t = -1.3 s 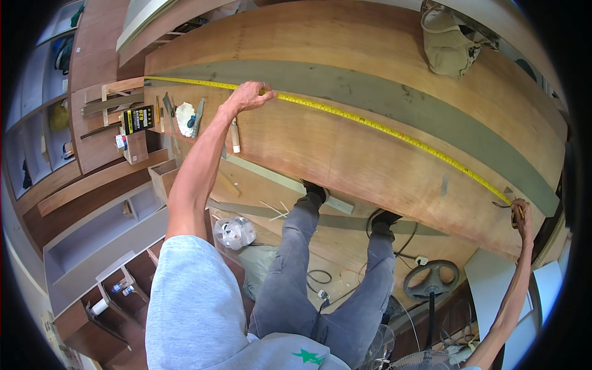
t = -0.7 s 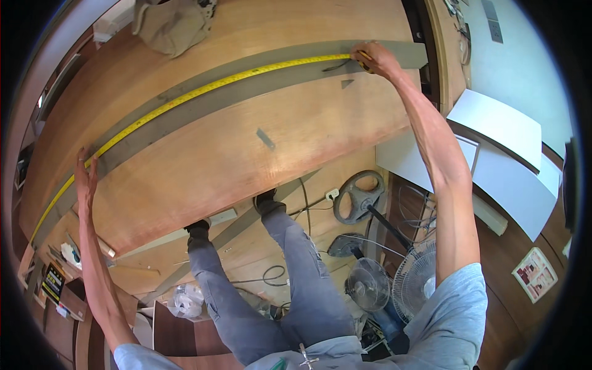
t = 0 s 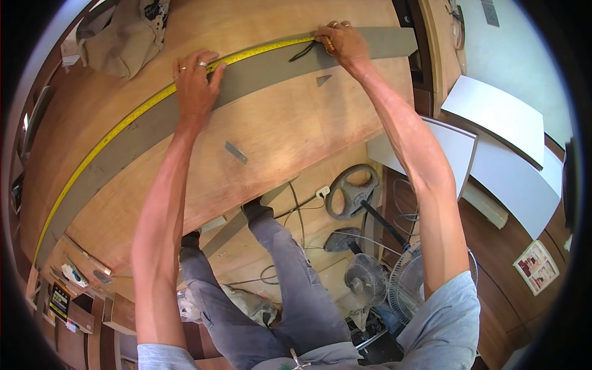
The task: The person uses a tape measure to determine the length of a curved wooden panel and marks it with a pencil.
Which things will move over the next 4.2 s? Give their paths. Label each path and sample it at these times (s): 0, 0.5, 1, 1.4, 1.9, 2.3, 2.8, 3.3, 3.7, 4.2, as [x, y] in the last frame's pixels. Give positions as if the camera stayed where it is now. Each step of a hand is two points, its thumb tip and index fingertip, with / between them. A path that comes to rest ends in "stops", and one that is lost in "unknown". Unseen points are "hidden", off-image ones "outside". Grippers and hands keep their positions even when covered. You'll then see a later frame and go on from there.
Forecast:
yellow and black tape measure: [326, 38] [325, 39] [342, 40] [341, 41] [341, 42] [341, 41] [341, 41] [332, 42] [322, 37] [268, 143]
yellow-orange pencil: [328, 43] [328, 47] [322, 53] [309, 53] [309, 53] [308, 53] [308, 52] [333, 41] [323, 42] [291, 126]
left hand: [220, 65]/[214, 57] [218, 65]/[213, 60] [218, 67]/[214, 62] [217, 67]/[214, 62] [218, 68]/[214, 62] [218, 68]/[214, 62] [218, 68]/[214, 63] [218, 67]/[214, 62] [221, 65]/[216, 61] [125, 201]/[122, 196]
right hand: [320, 36]/[320, 33] [318, 39]/[319, 34] [309, 49]/[307, 45] [301, 53]/[299, 52] [299, 52]/[298, 51] [299, 53]/[298, 51] [299, 52]/[301, 52] [323, 46]/[327, 30] [325, 48]/[325, 29] [283, 134]/[277, 120]

